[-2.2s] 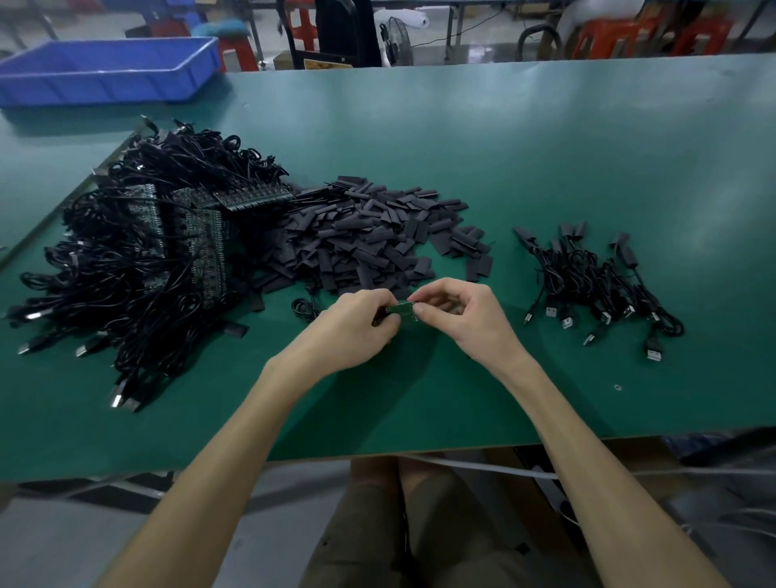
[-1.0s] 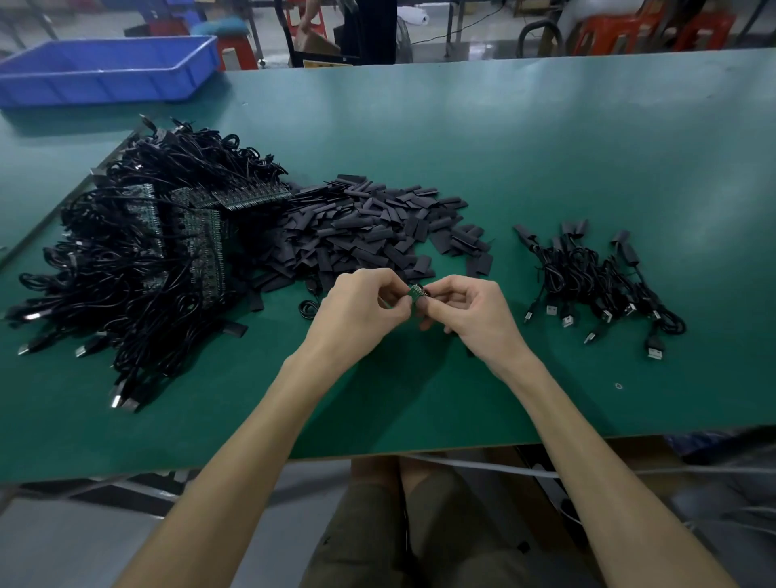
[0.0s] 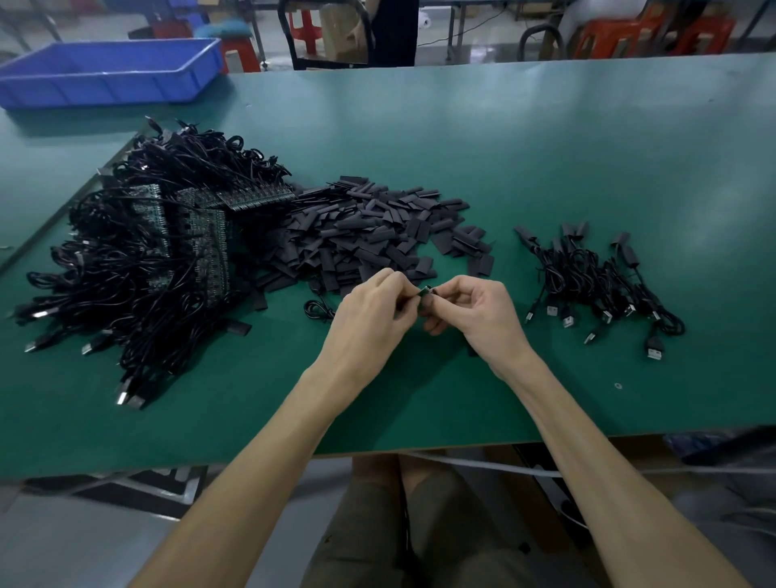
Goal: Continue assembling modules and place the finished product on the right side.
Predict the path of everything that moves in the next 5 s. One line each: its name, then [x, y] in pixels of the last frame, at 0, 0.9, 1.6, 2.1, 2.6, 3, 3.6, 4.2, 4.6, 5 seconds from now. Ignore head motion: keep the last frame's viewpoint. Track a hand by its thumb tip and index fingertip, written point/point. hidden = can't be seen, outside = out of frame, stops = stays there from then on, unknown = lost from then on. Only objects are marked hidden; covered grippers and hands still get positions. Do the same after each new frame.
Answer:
black USB cable with small green circuit board: [400, 303] [374, 282] [301, 309] [307, 306] [310, 304] [308, 300] stops
black USB cable with small green circuit board: [423, 297] [387, 334] [245, 377] stops
black heat-shrink sleeve: hidden hidden hidden [438, 290] [439, 290] [438, 289] [416, 303] [422, 301] [431, 295] [433, 296]
left hand: [415, 298]/[412, 302] [398, 271]/[404, 269] [392, 303]/[394, 295] [403, 288]/[408, 281] [409, 296]/[412, 291] [401, 294]/[403, 292] [402, 291]/[389, 300] [403, 291]/[385, 309] [400, 288]/[395, 296] [399, 284]/[400, 293]
right hand: [424, 300]/[425, 302] [412, 309]/[415, 308] [427, 294]/[438, 245] [424, 297]/[430, 269] [434, 301]/[436, 281] [436, 296]/[444, 271] [426, 300]/[420, 289] [412, 309]/[410, 289] [424, 298]/[424, 286] [427, 297]/[425, 284]

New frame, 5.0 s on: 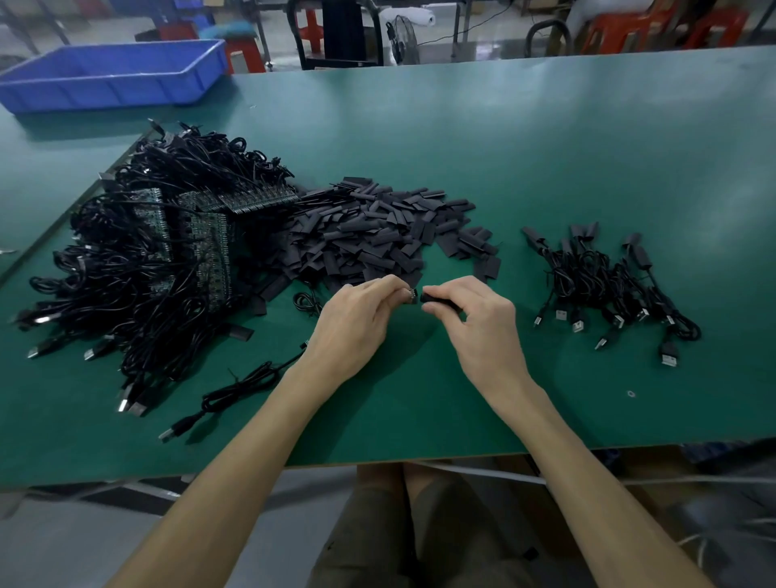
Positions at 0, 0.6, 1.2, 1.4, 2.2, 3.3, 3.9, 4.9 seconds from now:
black heat-shrink sleeve: [438, 301] [424, 304] [419, 308] [416, 314] [440, 302] [431, 305] stops
left hand: [403, 289]/[404, 297] [386, 296]/[388, 316] [389, 300]/[384, 321] [382, 305]/[387, 319] [394, 297]/[400, 284] [396, 298]/[392, 313] [393, 304]/[395, 318] [388, 307]/[398, 312]
right hand: [432, 302]/[430, 288] [428, 312]/[424, 290] [420, 317]/[418, 294] [421, 323]/[413, 299] [434, 301]/[436, 284] [424, 312]/[429, 297] [423, 310]/[429, 301] [420, 314]/[420, 306]

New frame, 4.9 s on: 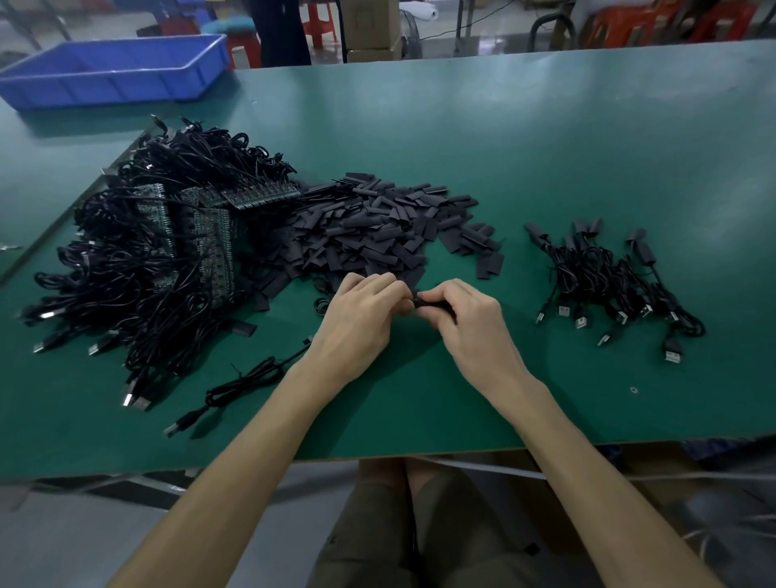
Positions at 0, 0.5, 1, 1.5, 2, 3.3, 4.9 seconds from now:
black USB cable with small green circuit board: [323, 304] [323, 305] [321, 305] [320, 305] [322, 308] [326, 309] [547, 270]
black heat-shrink sleeve: [432, 304] [434, 308] [435, 303] [426, 286] [428, 289] [429, 295] [515, 228]
left hand: [391, 302]/[402, 307] [405, 300]/[405, 310] [398, 293]/[407, 306] [402, 283]/[401, 308] [407, 293]/[404, 315] [405, 297]/[399, 313] [513, 255]/[516, 263]
right hand: [424, 309]/[424, 301] [418, 319]/[420, 305] [414, 317]/[420, 297] [436, 291]/[440, 274] [435, 295]/[438, 277] [444, 283]/[431, 289] [442, 317]/[439, 327]

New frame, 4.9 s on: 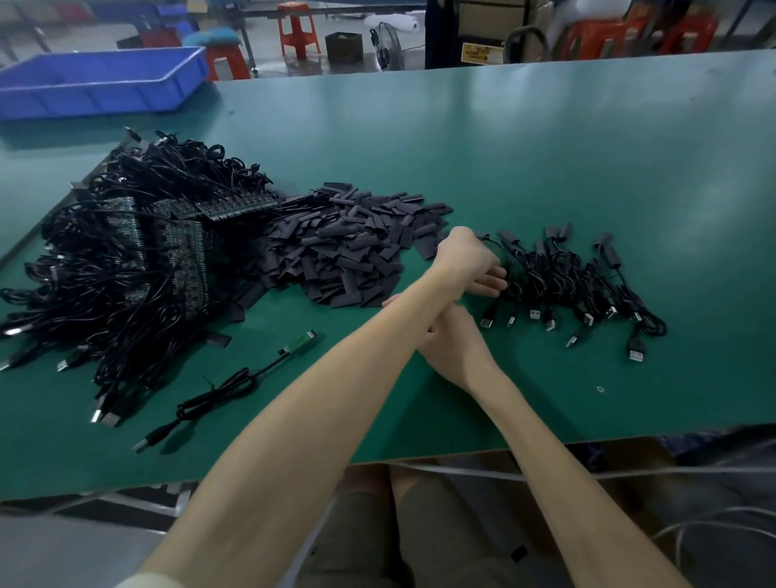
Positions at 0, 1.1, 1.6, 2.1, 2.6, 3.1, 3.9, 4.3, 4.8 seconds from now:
black USB cable with small green circuit board: [514, 279] [545, 272] stops
black USB cable with small green circuit board: [226, 392] [253, 383] [347, 327] [353, 321] [303, 368] [327, 363] [298, 361] [270, 362] [270, 361]
black heat-shrink sleeve: hidden hidden hidden hidden [447, 349] [441, 338] [412, 291] [414, 296] [405, 309]
left hand: [483, 264]/[487, 272] [321, 358]/[293, 337] [370, 315]/[372, 321] [376, 323]/[380, 314] [403, 312]/[400, 319] [459, 350]/[436, 317] [406, 300]/[402, 278] [397, 295]/[391, 316] [390, 294]/[382, 317]
right hand: [416, 326]/[414, 336] [389, 315]/[389, 313] [389, 317]/[386, 307] [394, 314]/[395, 309] [481, 270]/[449, 274] [470, 270]/[446, 275] [417, 297]/[409, 275] [414, 299]/[416, 284] [390, 316]/[398, 303]

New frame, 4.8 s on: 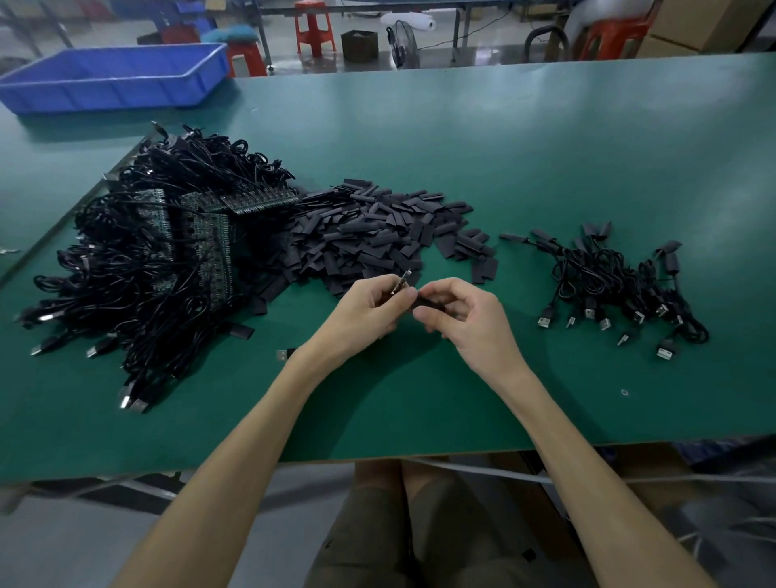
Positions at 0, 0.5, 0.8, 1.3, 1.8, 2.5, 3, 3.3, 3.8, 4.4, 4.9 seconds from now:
black USB cable with small green circuit board: [293, 352] [297, 352] [295, 351] [294, 350] [296, 348] [298, 347] [297, 347] [298, 348] [300, 346] [302, 347] [310, 338]
left hand: [412, 290]/[404, 312] [396, 297]/[398, 285] [388, 310]/[397, 294] [371, 312]/[394, 299] [388, 319]/[405, 298] [392, 317]/[400, 298] [384, 312]/[395, 303] [389, 316]/[397, 306] [395, 317]/[400, 307] [399, 314]/[401, 305] [405, 317]/[402, 316]
right hand: [412, 311]/[420, 298] [428, 302]/[429, 296] [420, 310]/[421, 301] [415, 316]/[416, 304] [417, 318]/[419, 303] [419, 316]/[420, 306] [413, 326]/[413, 315] [412, 326]/[414, 315] [414, 321]/[413, 314] [418, 310]/[419, 309] [418, 307]/[416, 311]

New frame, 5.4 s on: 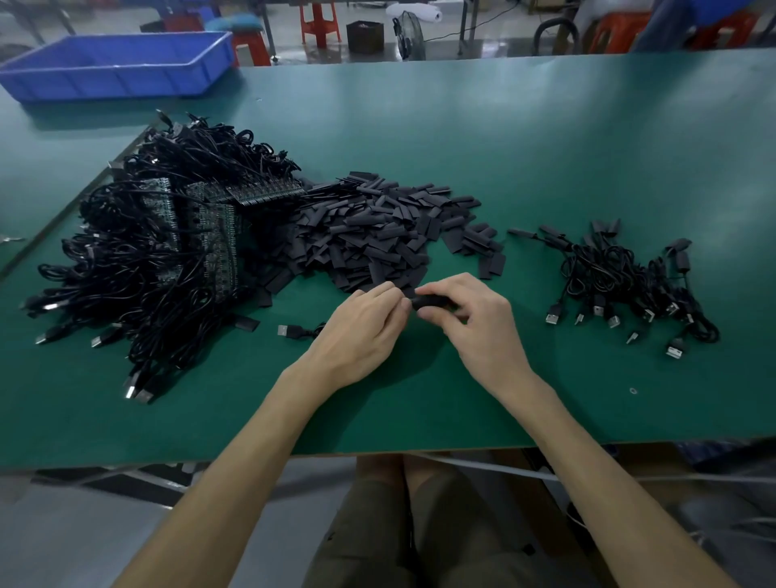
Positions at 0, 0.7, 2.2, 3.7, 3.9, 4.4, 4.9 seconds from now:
black USB cable with small green circuit board: [316, 331] [315, 329] [314, 322] [318, 306] [317, 306] [324, 312] [325, 313]
black heat-shrink sleeve: [432, 302] [419, 305] [423, 307] [427, 295] stops
left hand: [403, 298]/[393, 324] [403, 301]/[392, 322] [408, 309]/[407, 304] [402, 299]/[398, 298] [403, 298]/[398, 296] [407, 305]/[413, 279] [407, 305]/[414, 279]
right hand: [423, 311]/[418, 292] [425, 313]/[424, 297] [427, 315]/[426, 297] [433, 304]/[438, 282] [441, 298]/[448, 286] [439, 302]/[439, 281] [437, 309]/[433, 286]

